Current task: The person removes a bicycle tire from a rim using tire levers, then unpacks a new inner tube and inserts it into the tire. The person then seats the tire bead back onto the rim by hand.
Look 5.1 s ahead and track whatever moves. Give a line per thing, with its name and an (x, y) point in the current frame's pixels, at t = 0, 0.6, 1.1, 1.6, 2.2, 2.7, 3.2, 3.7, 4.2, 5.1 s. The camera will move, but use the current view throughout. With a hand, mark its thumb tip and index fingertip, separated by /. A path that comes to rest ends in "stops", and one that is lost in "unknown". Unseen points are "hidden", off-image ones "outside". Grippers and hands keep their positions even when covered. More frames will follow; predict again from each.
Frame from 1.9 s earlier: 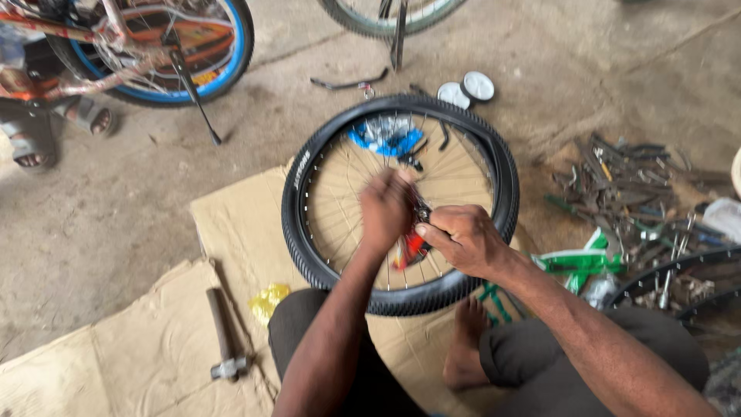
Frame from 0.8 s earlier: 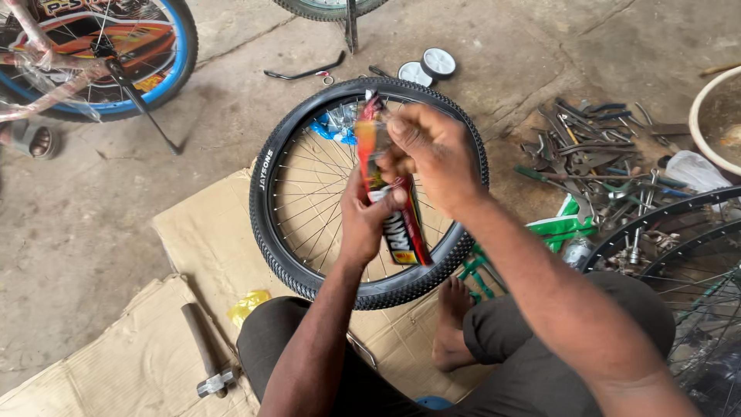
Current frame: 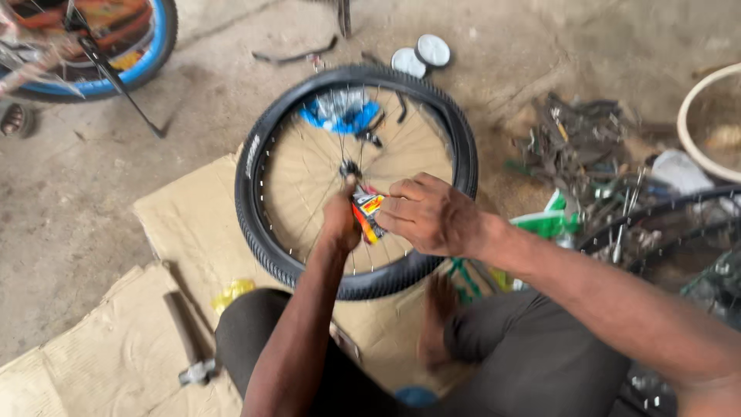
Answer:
red printed plastic tube packet: (369, 215) (229, 171) outside outside stops
black rubber inner tube: hidden (358, 273) (342, 274) (353, 206) (423, 176) (424, 169) (418, 174) (368, 196) (354, 255) (356, 261)
left hand: (354, 183)/(373, 188) (280, 184)/(267, 173) (10, 416)/outside (360, 207)/(355, 189) (386, 241)/(385, 242) (417, 234)/(393, 218) (375, 209)/(426, 228) (266, 191)/(289, 198) (355, 189)/(360, 215) (371, 200)/(357, 220)
right hand: (400, 234)/(385, 226) (354, 188)/(352, 164) (370, 276)/(351, 262) (378, 237)/(357, 191) (478, 118)/(448, 106) (450, 135)/(419, 137) (449, 147)/(428, 140) (364, 237)/(362, 230) (377, 232)/(386, 218) (375, 246)/(375, 231)

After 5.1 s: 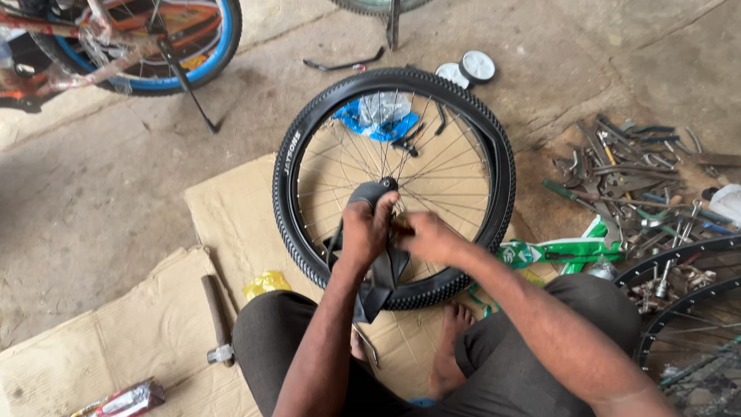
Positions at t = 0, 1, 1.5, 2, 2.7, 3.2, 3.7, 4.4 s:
black rubber inner tube: (374, 253) (372, 253) (373, 254) (373, 256) (372, 255) (366, 247) (471, 209) (479, 114)
left hand: (395, 193)/(379, 212) (397, 197)/(385, 220) (398, 197)/(386, 221) (397, 198)/(383, 224) (397, 196)/(385, 224) (414, 206)/(393, 224) (304, 171)/(298, 188) (359, 293)/(353, 295)
right hand: (395, 239)/(397, 225) (412, 225)/(409, 220) (414, 226)/(408, 219) (410, 227)/(404, 219) (414, 216)/(407, 217) (400, 248)/(402, 233) (588, 125)/(545, 156) (386, 221)/(396, 224)

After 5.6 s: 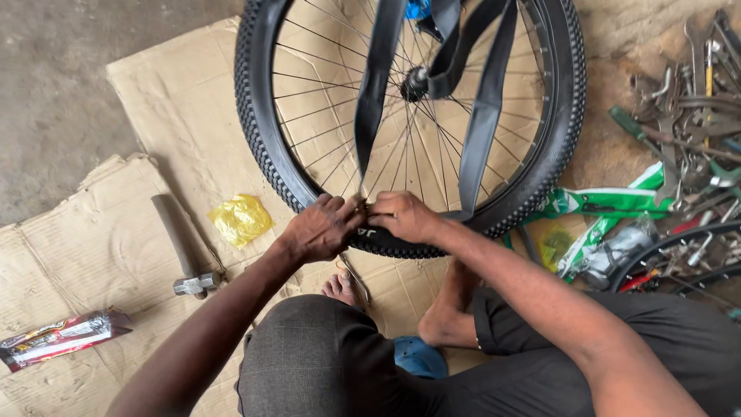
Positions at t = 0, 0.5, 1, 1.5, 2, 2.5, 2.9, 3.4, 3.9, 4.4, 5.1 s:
black rubber inner tube: (431, 104) (438, 107) (425, 115) (425, 119) (421, 119) (417, 121) (416, 121) (408, 121) (413, 125) stops
left hand: (350, 235)/(366, 213) (350, 254)/(372, 211) (357, 240)/(373, 219) (352, 235)/(360, 222) (361, 236)/(375, 223) (370, 246)/(370, 232) (369, 245)/(368, 237) (366, 249)/(365, 237) (368, 231)/(364, 227) (373, 239)/(370, 230) (370, 231)/(367, 225)
right hand: (373, 224)/(371, 216) (401, 235)/(389, 230) (400, 233)/(389, 231) (388, 224)/(391, 220) (386, 220)/(390, 215) (376, 223)/(392, 217) (370, 226)/(394, 217) (386, 251)/(392, 236) (394, 242)/(390, 235) (389, 246)/(390, 241) (390, 247)/(390, 241)

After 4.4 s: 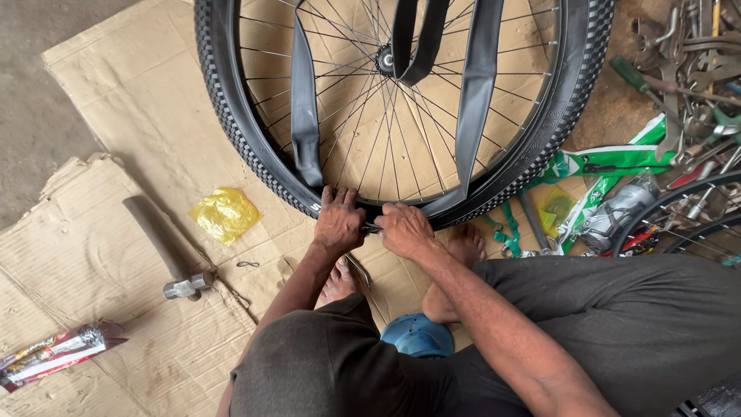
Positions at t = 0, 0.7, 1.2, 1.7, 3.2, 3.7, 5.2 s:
black rubber inner tube: (399, 98) (402, 102) (399, 104) (395, 96) (400, 79) (393, 67) (396, 74)
spoked bicycle wheel with black tire: (397, 65) (402, 69) (398, 69) (395, 62) (399, 59) (395, 42) (397, 48)
left hand: (365, 230)/(361, 220) (361, 221)/(357, 215) (362, 220)/(356, 215) (362, 216)/(360, 203) (362, 214)/(360, 192) (354, 196)/(355, 186) (355, 198)/(354, 191)
right hand: (382, 236)/(383, 230) (383, 236)/(383, 230) (382, 233)/(384, 228) (383, 189)/(369, 180) (368, 187)/(370, 190) (365, 178)/(360, 177) (364, 180)/(368, 180)

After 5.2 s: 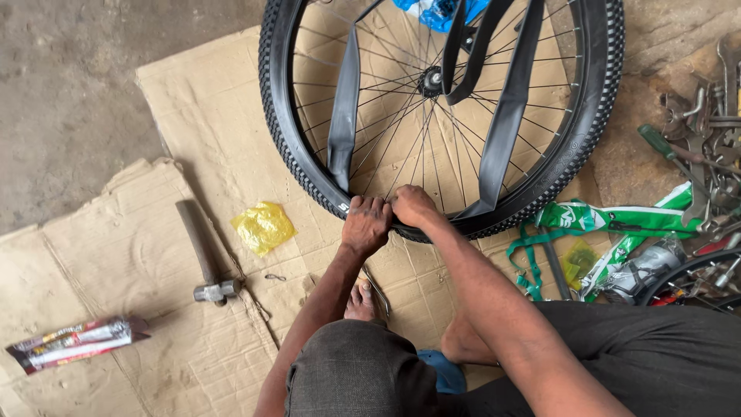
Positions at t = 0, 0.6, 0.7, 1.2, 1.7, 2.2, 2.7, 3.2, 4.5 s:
right hand: (393, 202)/(396, 202) (392, 199)/(392, 196) (393, 198)/(394, 196) (396, 204)/(385, 200) (397, 197)/(397, 206) (400, 196)/(395, 186) (403, 203)/(393, 191) (396, 201)/(397, 201) (397, 203)/(393, 198)

